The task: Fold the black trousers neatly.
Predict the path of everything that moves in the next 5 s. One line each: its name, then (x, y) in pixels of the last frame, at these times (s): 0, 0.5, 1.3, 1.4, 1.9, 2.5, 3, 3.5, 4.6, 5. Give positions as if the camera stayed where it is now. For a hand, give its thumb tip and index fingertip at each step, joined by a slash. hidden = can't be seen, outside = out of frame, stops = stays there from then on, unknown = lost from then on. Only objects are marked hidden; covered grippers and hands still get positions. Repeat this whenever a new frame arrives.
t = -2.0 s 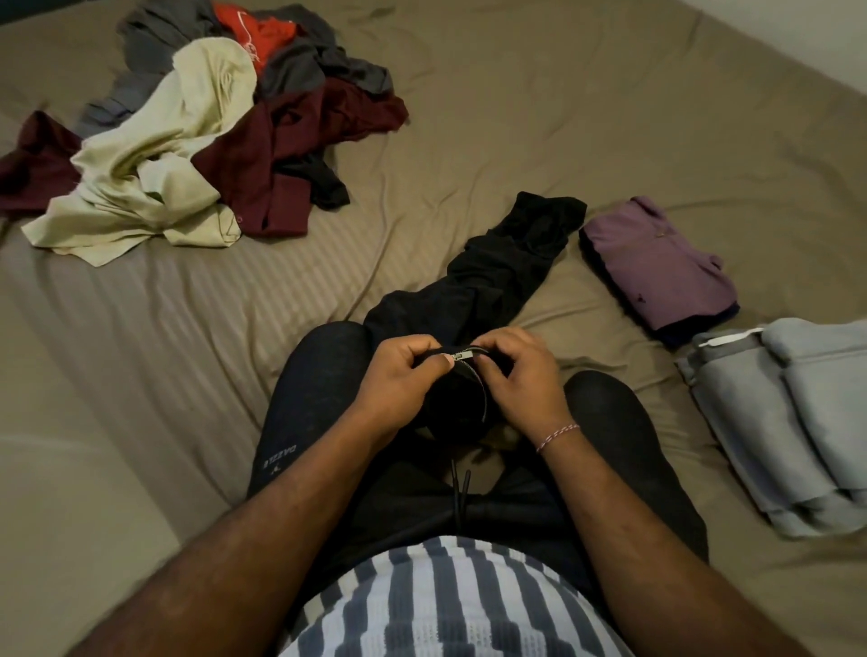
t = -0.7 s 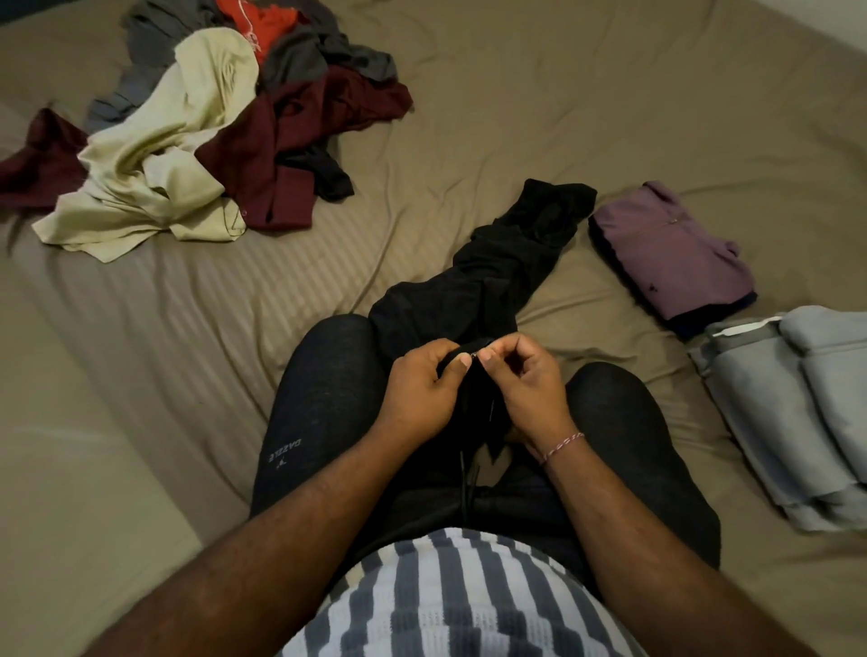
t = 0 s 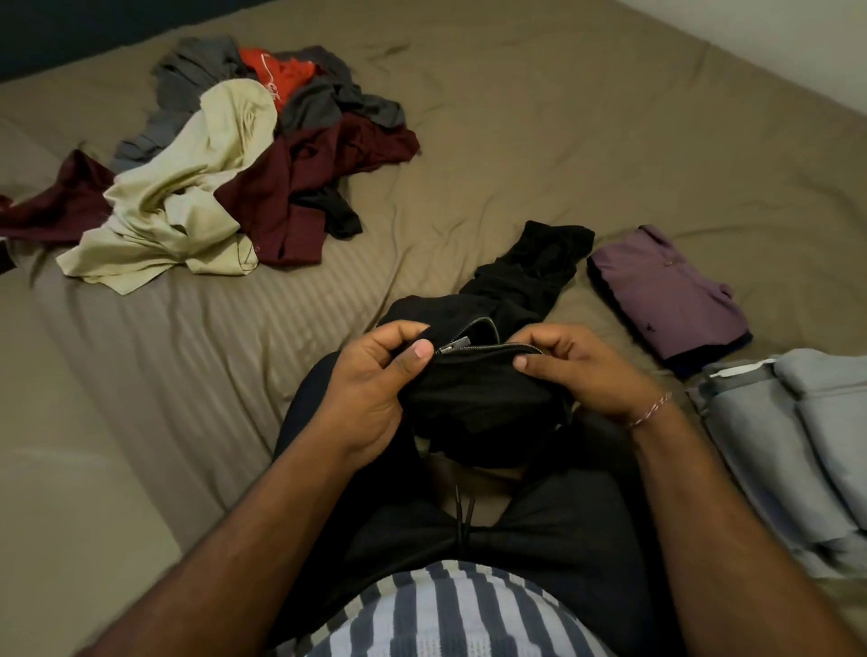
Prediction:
black zippered garment: (477, 352) (469, 349) (467, 335) (467, 335) (463, 336) (461, 350) (463, 355) (444, 357) (365, 327) (369, 322)
left hand: (435, 346)/(441, 336) (428, 365)/(438, 369) (435, 365)/(448, 369) (438, 368)/(450, 370) (444, 367)/(444, 376) (457, 405)/(456, 414) (403, 365)/(409, 370) (334, 331)/(344, 326) (259, 284)/(184, 243) (279, 279)/(299, 275)
right hand: (511, 363)/(503, 365) (507, 343)/(496, 318) (453, 368)/(464, 352) (455, 365)/(464, 349) (454, 370)/(454, 367) (525, 358)/(527, 365) (513, 353)/(506, 351) (497, 404)/(487, 379) (434, 292)/(413, 279) (443, 329)/(434, 314)

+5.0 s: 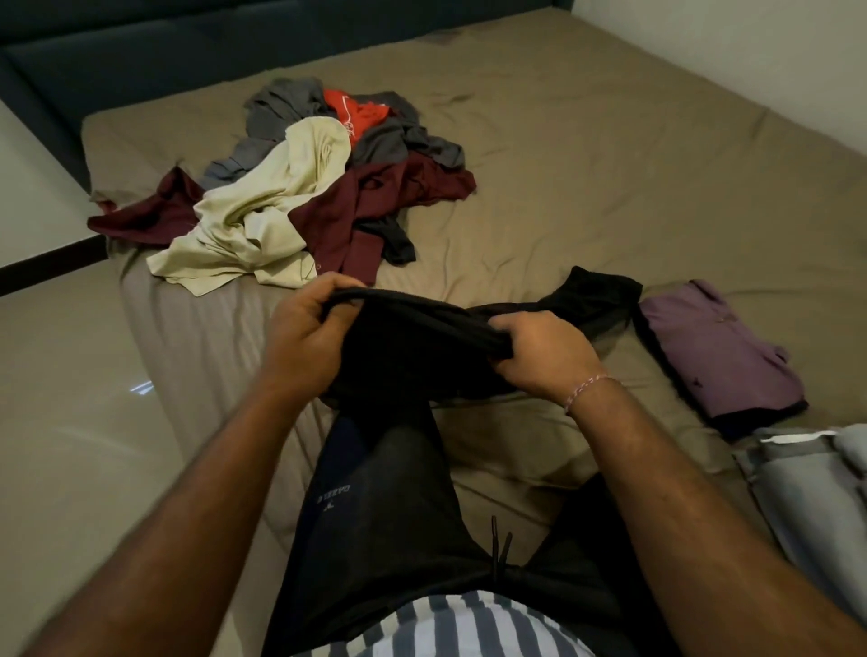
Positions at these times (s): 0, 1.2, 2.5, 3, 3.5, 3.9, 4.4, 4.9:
black zippered garment: (427, 345) (391, 357) (424, 279) (490, 177) outside (489, 270) (467, 299) (476, 271)
left hand: (354, 298)/(373, 296) (245, 320)/(247, 297) (298, 162)/(309, 137) outside outside (282, 334)/(293, 296) (285, 382)/(292, 359) (343, 260)/(315, 228)
right hand: (493, 360)/(485, 344) (415, 347)/(418, 318) (623, 237)/(601, 226) (798, 79)/(779, 104) outside (640, 369)/(633, 350) (622, 417)/(619, 411) (598, 313)/(622, 305)

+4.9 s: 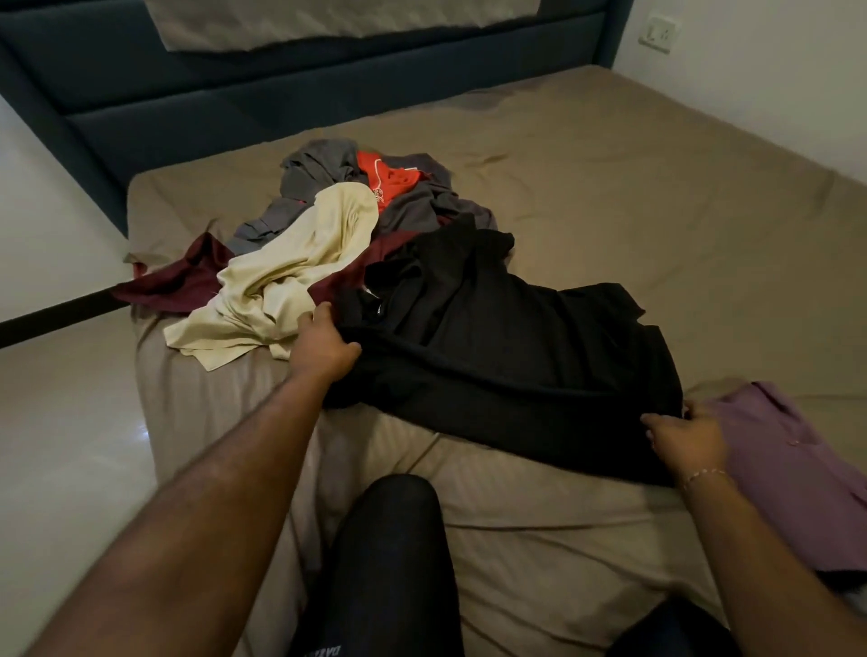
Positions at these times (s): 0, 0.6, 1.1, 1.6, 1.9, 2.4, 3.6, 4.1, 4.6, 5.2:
black zippered garment: (501, 366) (506, 339) (497, 330) (507, 332) (516, 328) (507, 333) (478, 365) (444, 342) (474, 371) (553, 435)
left hand: (357, 348)/(331, 311) (397, 293)/(389, 296) (410, 256)/(413, 238) (467, 281)/(497, 260) (489, 276)/(504, 270) (401, 266)/(401, 258) (527, 447)/(532, 417) (471, 362)/(458, 356) (529, 445)/(528, 398) (566, 392)/(585, 402)
right hand: (642, 422)/(670, 411) (576, 487)/(585, 438) (580, 336)/(586, 323) (554, 342)/(554, 294) (551, 342)/(559, 304) (620, 358)/(627, 338) (627, 422)/(647, 428) (560, 391)/(583, 391) (615, 445)/(615, 426) (633, 407)/(647, 386)

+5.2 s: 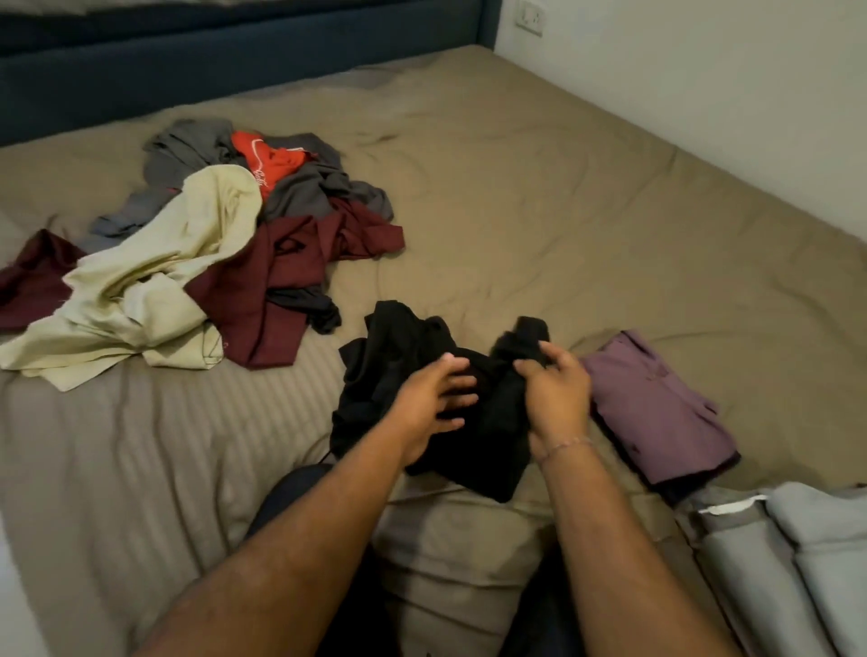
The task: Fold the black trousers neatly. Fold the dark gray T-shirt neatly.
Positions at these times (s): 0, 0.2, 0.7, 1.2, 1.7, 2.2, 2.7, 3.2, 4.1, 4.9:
black zippered garment: (440, 400) (396, 384) (386, 348) (458, 346) (512, 374) (759, 350) (739, 370) (646, 518) stops
dark gray T-shirt: (312, 306) (312, 306) (312, 306) (312, 306) (312, 306) (312, 306) (312, 306) (312, 306) (273, 294) (337, 362)
left hand: (455, 358)/(475, 366) (363, 350)/(368, 352) (379, 356)/(386, 374) (389, 348)/(432, 371) (439, 407)/(440, 384) (643, 347)/(634, 338) (547, 379)/(548, 386) (307, 354)/(300, 343) (321, 333)/(331, 324) (282, 142)/(239, 76)
right hand: (515, 364)/(525, 343) (412, 363)/(429, 342) (435, 391)/(435, 367) (449, 464)/(434, 420) (498, 411)/(499, 422) (682, 414)/(723, 424) (600, 451)/(648, 409) (357, 404)/(372, 346) (334, 325)/(327, 308) (322, 171)/(291, 144)

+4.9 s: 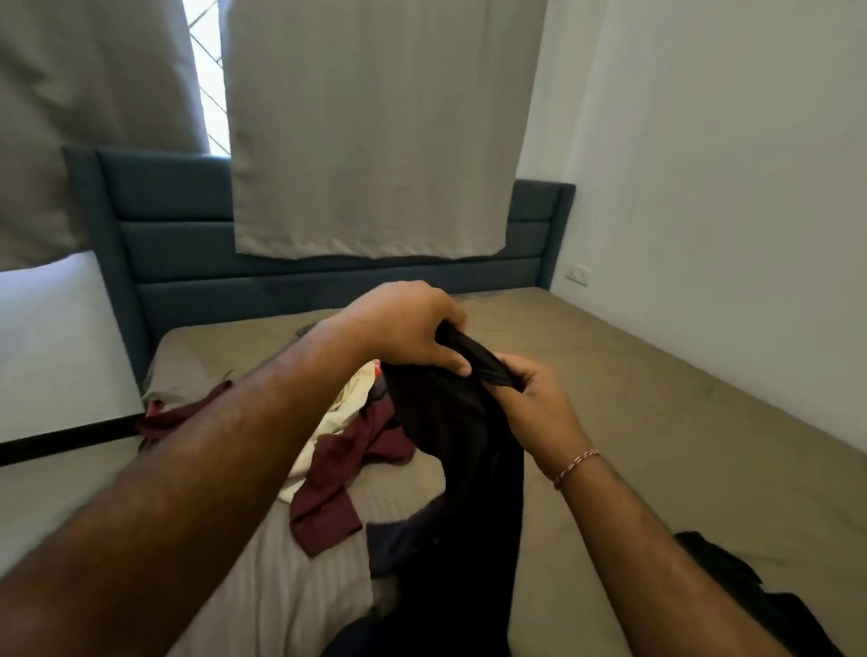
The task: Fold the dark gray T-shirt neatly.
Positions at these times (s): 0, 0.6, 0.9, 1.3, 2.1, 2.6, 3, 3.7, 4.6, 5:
dark gray T-shirt: (461, 494) (496, 444) (476, 472) (482, 438) (458, 377) (436, 532) (432, 533) (432, 531) (428, 532) (432, 543)
left hand: (468, 368)/(452, 338) (401, 268)/(383, 299) (418, 358)/(392, 345) (327, 297)/(340, 293) (327, 330)/(332, 319) (225, 592)/(241, 558) (222, 608)/(236, 588) (251, 590)/(252, 579) (261, 586)/(260, 587) (240, 584)/(240, 580)
right hand: (478, 381)/(467, 367) (553, 422)/(543, 397) (543, 415)/(549, 421) (589, 406)/(588, 413) (626, 422)/(628, 400) outside outside/(608, 649) (596, 623)/(600, 622) (567, 616)/(566, 601) outside

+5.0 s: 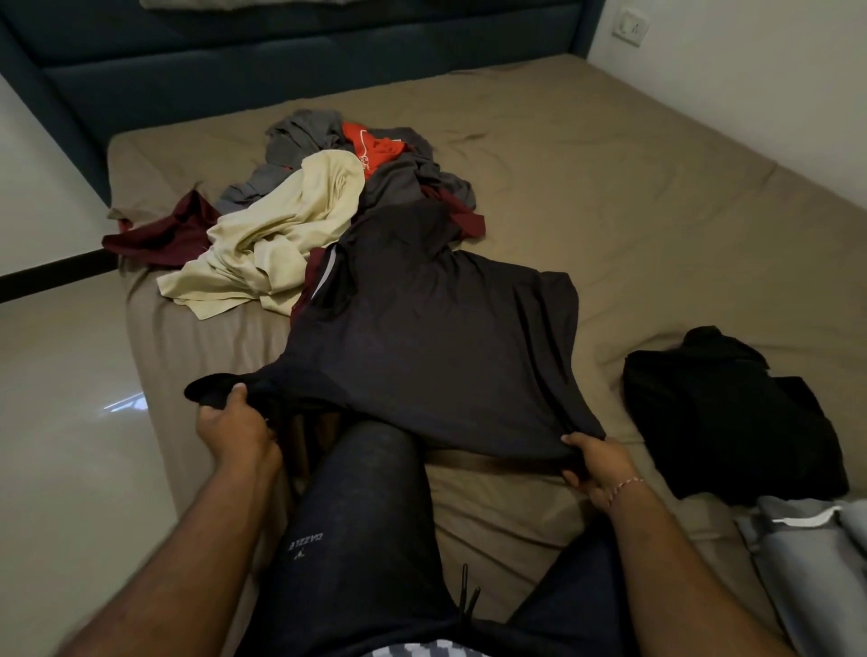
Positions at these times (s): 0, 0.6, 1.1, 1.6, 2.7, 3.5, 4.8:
dark gray T-shirt: (433, 345) (432, 326) (451, 311) (448, 311) (444, 354) (468, 366) (440, 381)
left hand: (241, 386)/(240, 384) (271, 339)/(268, 335) (316, 321)/(304, 324) (320, 339)/(316, 345) (320, 352)/(299, 333) (438, 289)/(459, 281) (352, 370)/(348, 351)
right hand: (563, 439)/(568, 434) (593, 408)/(587, 398) (586, 401)/(618, 402) (545, 385)/(553, 390) (549, 393)/(576, 368) (516, 341)/(518, 301) (576, 422)/(610, 426)

